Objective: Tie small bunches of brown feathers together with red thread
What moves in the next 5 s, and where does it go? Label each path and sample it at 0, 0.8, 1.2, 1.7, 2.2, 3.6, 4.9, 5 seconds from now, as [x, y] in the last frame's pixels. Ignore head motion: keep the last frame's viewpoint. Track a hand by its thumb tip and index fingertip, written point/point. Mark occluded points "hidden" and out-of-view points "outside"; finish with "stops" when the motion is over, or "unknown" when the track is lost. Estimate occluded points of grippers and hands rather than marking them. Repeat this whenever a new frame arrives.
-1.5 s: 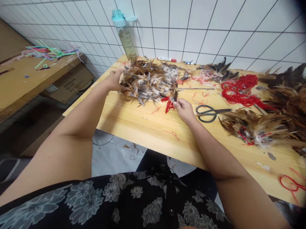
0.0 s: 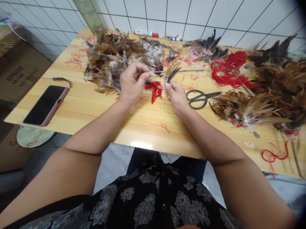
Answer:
small bunch of brown feathers: [170, 74] [169, 81] [167, 79] [164, 80] [159, 79] [160, 80] [169, 79] [166, 82]
left hand: [152, 69]/[145, 72] [166, 91]/[161, 92] [168, 88]/[153, 84] [167, 85]/[153, 87] [166, 85]/[153, 86] [162, 90]/[154, 88] [161, 77]/[156, 82] [163, 79]/[157, 82]
right hand: [158, 79]/[165, 90] [155, 78]/[165, 91] [152, 81]/[166, 92] [153, 87]/[164, 93] [154, 90]/[160, 95] [149, 91]/[160, 96] [158, 90]/[166, 92] [156, 94]/[163, 95]

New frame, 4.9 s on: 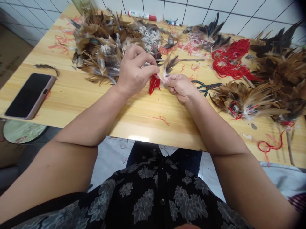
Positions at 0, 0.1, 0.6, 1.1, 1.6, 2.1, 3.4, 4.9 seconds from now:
small bunch of brown feathers: [167, 68] [164, 71] [163, 71] [163, 74] [165, 67] [158, 65] [206, 70] [185, 84]
left hand: [159, 65]/[153, 71] [161, 67]/[154, 71] [164, 69]/[154, 72] [159, 67]/[156, 68] [166, 77]/[155, 81] [164, 74]/[149, 78] [174, 101]/[176, 104] [181, 90]/[171, 85]
right hand: [156, 80]/[165, 83] [154, 85]/[162, 85] [153, 84]/[163, 83] [153, 85]/[162, 84] [158, 80]/[164, 84] [148, 79]/[157, 85] [186, 78]/[193, 89] [171, 94]/[177, 99]

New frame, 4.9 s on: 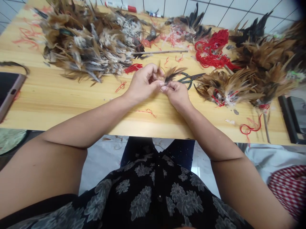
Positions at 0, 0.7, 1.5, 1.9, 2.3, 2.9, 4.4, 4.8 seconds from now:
small bunch of brown feathers: [170, 76] [165, 74] [157, 67] [145, 55] [147, 58] [147, 58] [144, 54] [143, 54]
left hand: [167, 82]/[156, 78] [162, 85]/[155, 82] [153, 76]/[150, 80] [155, 66]/[144, 70] [156, 65]/[146, 70] [157, 66]/[147, 68] [153, 63]/[145, 68] [155, 63]/[146, 69]
right hand: [157, 87]/[164, 92] [158, 88]/[162, 90] [156, 80]/[157, 82] [153, 76]/[155, 80] [146, 76]/[154, 81] [143, 73]/[153, 81] [140, 74]/[151, 80] [136, 72]/[153, 81]

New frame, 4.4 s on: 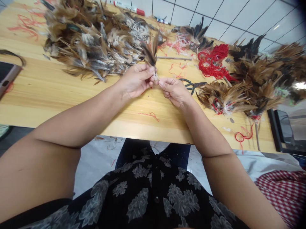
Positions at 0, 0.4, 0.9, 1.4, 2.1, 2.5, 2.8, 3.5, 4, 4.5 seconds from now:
small bunch of brown feathers: [152, 59] [152, 59] [153, 60] [153, 59] [151, 59] [127, 37] [149, 61] [159, 70] [156, 68] [159, 70]
single thin brown feather: hidden hidden hidden hidden hidden [159, 65] [166, 60] hidden hidden hidden
left hand: [159, 68]/[152, 73] [161, 69]/[152, 73] [163, 70]/[152, 74] [163, 70]/[152, 74] [160, 67]/[149, 73] [137, 35]/[127, 49] [155, 67]/[147, 70] [165, 77]/[153, 77] [163, 75]/[152, 79] [165, 76]/[154, 81]
right hand: [147, 78]/[156, 84] [145, 76]/[158, 85] [148, 73]/[158, 84] [149, 77]/[156, 85] [152, 80]/[158, 87] [163, 69]/[163, 78] [171, 65]/[167, 75] [158, 80]/[157, 84] [154, 84]/[154, 85] [146, 77]/[157, 86]

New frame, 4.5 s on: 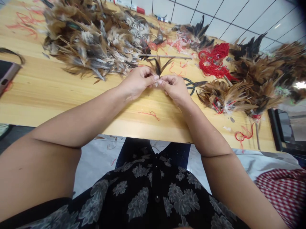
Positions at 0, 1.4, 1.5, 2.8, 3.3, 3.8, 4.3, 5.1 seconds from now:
small bunch of brown feathers: [159, 69] [159, 71] [164, 69] [168, 67] [162, 67] [159, 69] [165, 70] [162, 68]
left hand: [166, 75]/[154, 79] [168, 80]/[154, 83] [168, 75]/[155, 79] [167, 85]/[159, 78] [172, 73]/[155, 80] [169, 78]/[153, 80] [135, 51]/[136, 50] [123, 62]/[117, 62]
right hand: [146, 75]/[157, 85] [145, 82]/[157, 87] [147, 79]/[159, 84] [150, 69]/[163, 81] [148, 79]/[159, 86] [145, 81]/[159, 86] [153, 82]/[162, 84] [152, 78]/[158, 84]

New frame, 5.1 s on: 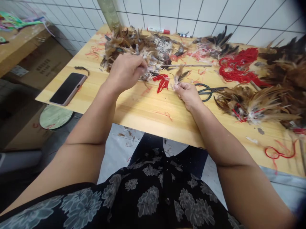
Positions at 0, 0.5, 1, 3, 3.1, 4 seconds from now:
small bunch of brown feathers: [179, 76] [177, 79] [173, 82] hidden hidden [175, 81]
left hand: [148, 72]/[144, 72] [167, 86]/[166, 87] [168, 89]/[168, 90] [160, 70]/[147, 70] [165, 72]/[153, 72] [177, 88]/[166, 85]
right hand: [170, 85]/[175, 90] [167, 85]/[175, 92] [162, 91]/[172, 95] unknown

